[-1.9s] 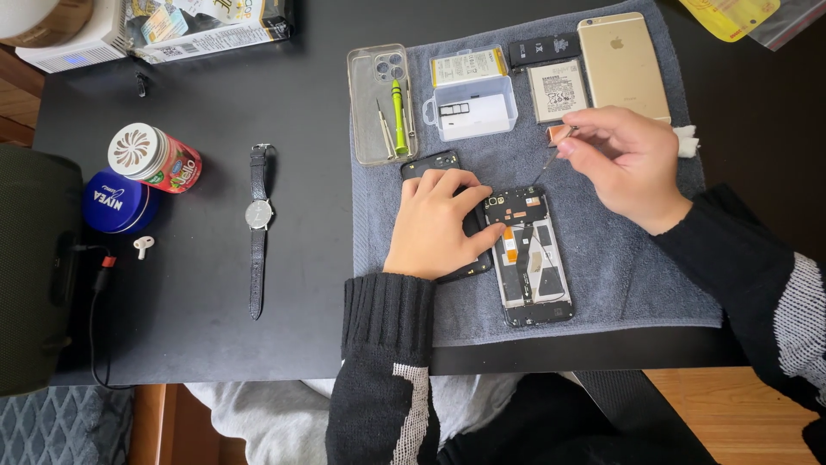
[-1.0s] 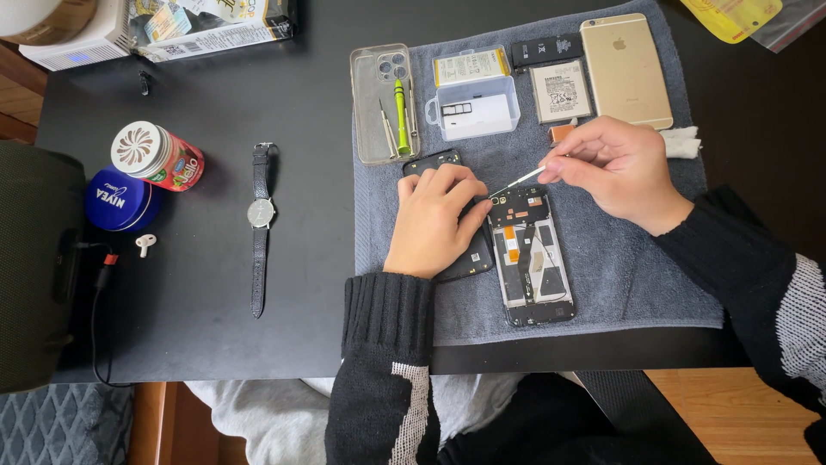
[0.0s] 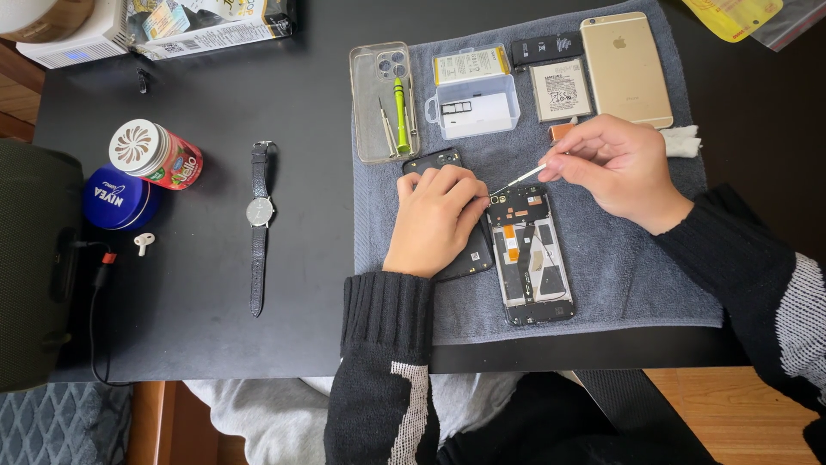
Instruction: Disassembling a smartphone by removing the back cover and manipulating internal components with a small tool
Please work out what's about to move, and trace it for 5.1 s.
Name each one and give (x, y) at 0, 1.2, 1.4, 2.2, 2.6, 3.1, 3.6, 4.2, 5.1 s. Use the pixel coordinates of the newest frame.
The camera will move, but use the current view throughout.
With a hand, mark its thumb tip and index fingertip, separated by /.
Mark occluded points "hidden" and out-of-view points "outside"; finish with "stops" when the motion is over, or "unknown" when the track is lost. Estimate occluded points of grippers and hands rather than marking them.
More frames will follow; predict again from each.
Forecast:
small silver precision screwdriver: (524, 177) (524, 177) (528, 171) (540, 170) (540, 168) (543, 165) (542, 167) (546, 170) (550, 171)
left hand: (484, 197)/(482, 199) (485, 197)/(484, 199) (485, 197)/(483, 200) (447, 129)/(448, 128) (451, 121)/(453, 121) (449, 121)/(452, 119) (453, 120)/(456, 117) (445, 129)/(445, 112) (492, 185)/(496, 157)

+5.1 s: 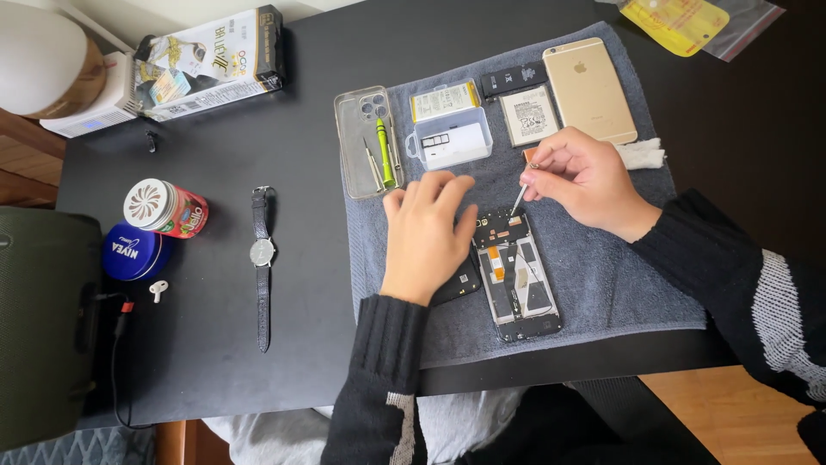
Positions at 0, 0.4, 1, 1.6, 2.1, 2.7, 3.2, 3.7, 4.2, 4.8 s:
left hand: (470, 209)/(471, 184) (478, 226)/(479, 204) (489, 252)/(481, 214) (489, 249)/(477, 212) (484, 241)/(472, 209) (481, 234)/(466, 205) stops
right hand: (528, 178)/(533, 166) (529, 176)/(533, 164) (528, 175)/(534, 163) (529, 174)/(534, 166) (533, 174)/(539, 167) (538, 169)/(545, 162) (536, 171)/(549, 167) (537, 174)/(550, 168) (525, 188)/(536, 188) (525, 196)/(530, 181)

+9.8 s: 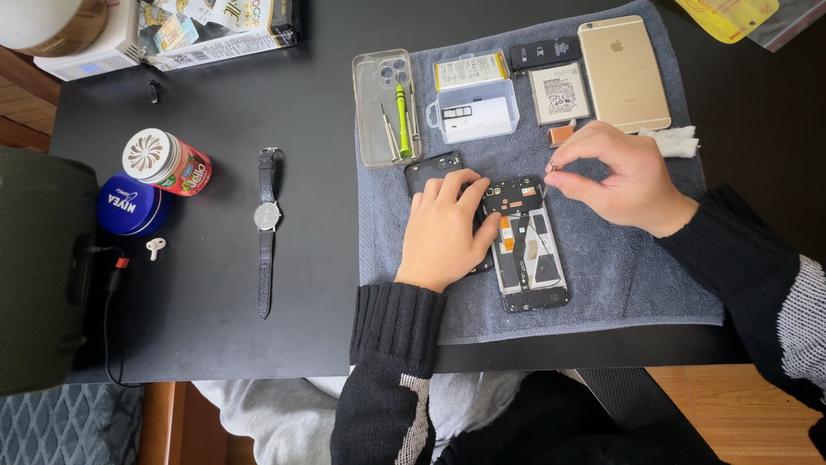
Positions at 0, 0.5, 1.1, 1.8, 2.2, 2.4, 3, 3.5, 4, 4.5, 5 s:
small silver precision screwdriver: (547, 180) (548, 178) (548, 180) (548, 180) (547, 180) (547, 180) (549, 179) (549, 179) (549, 179) (550, 179) (568, 150)
right hand: (547, 177)/(557, 169) (553, 171)/(551, 165) (547, 178)/(557, 169) (555, 170)/(550, 167) (548, 177)/(552, 171) (553, 173)/(552, 170) (547, 175)/(555, 170) (555, 169)/(552, 168) (549, 175)/(556, 170) (555, 168)/(550, 167) (565, 156)/(568, 138)

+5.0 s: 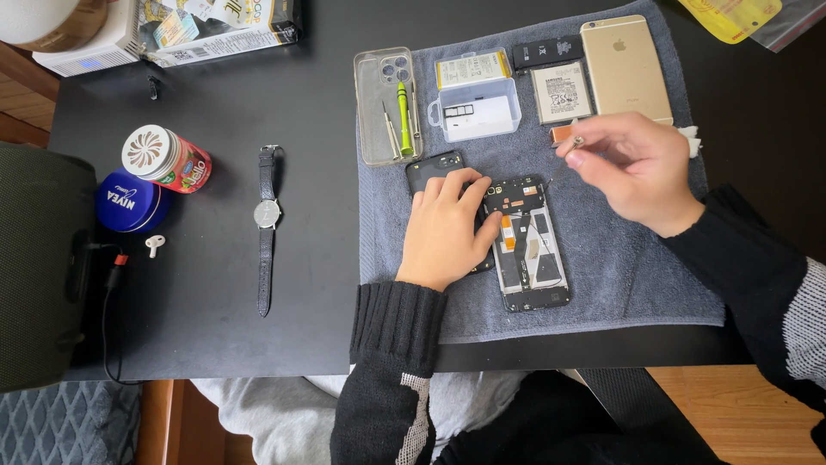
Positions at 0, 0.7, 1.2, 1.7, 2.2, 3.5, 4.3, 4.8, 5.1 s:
small silver precision screwdriver: (570, 149) (542, 160) (537, 170) (545, 162) (541, 156) (540, 170) (539, 173) (550, 161) (545, 167)
left hand: (497, 213)/(488, 184) (495, 209)/(489, 181) (486, 201)/(481, 194) (485, 201)/(480, 197) (482, 200)/(478, 200) (443, 133)/(446, 131) (456, 114)/(463, 114) (502, 212)/(487, 168) (503, 220)/(491, 183)
right hand: (568, 155)/(571, 137) (560, 157)/(561, 145) (555, 167)/(554, 159) (560, 157)/(558, 150) (564, 147)/(568, 138) (553, 160)/(547, 154) (553, 165)/(548, 161) (562, 149)/(574, 122) (557, 158)/(563, 141)

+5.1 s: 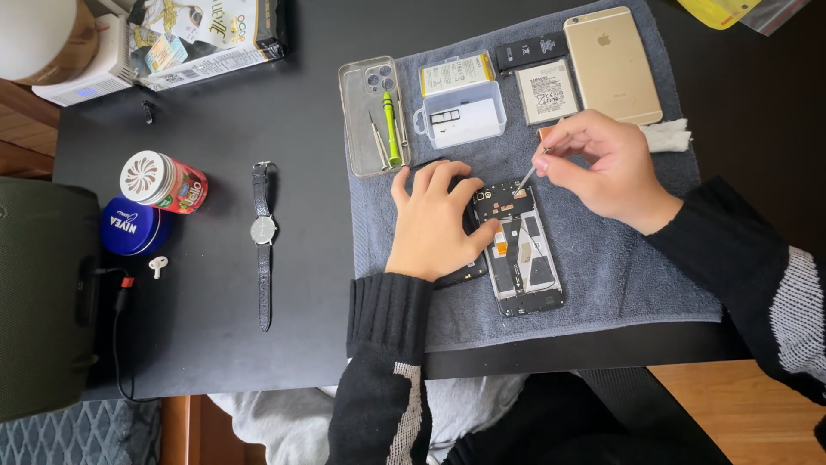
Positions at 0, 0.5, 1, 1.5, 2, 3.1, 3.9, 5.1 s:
small silver precision screwdriver: (530, 172) (527, 187) (523, 187) (516, 192) stops
right hand: (541, 162)/(547, 144) (533, 170)/(532, 163) (532, 176)/(527, 172) (520, 185)/(521, 171) stops

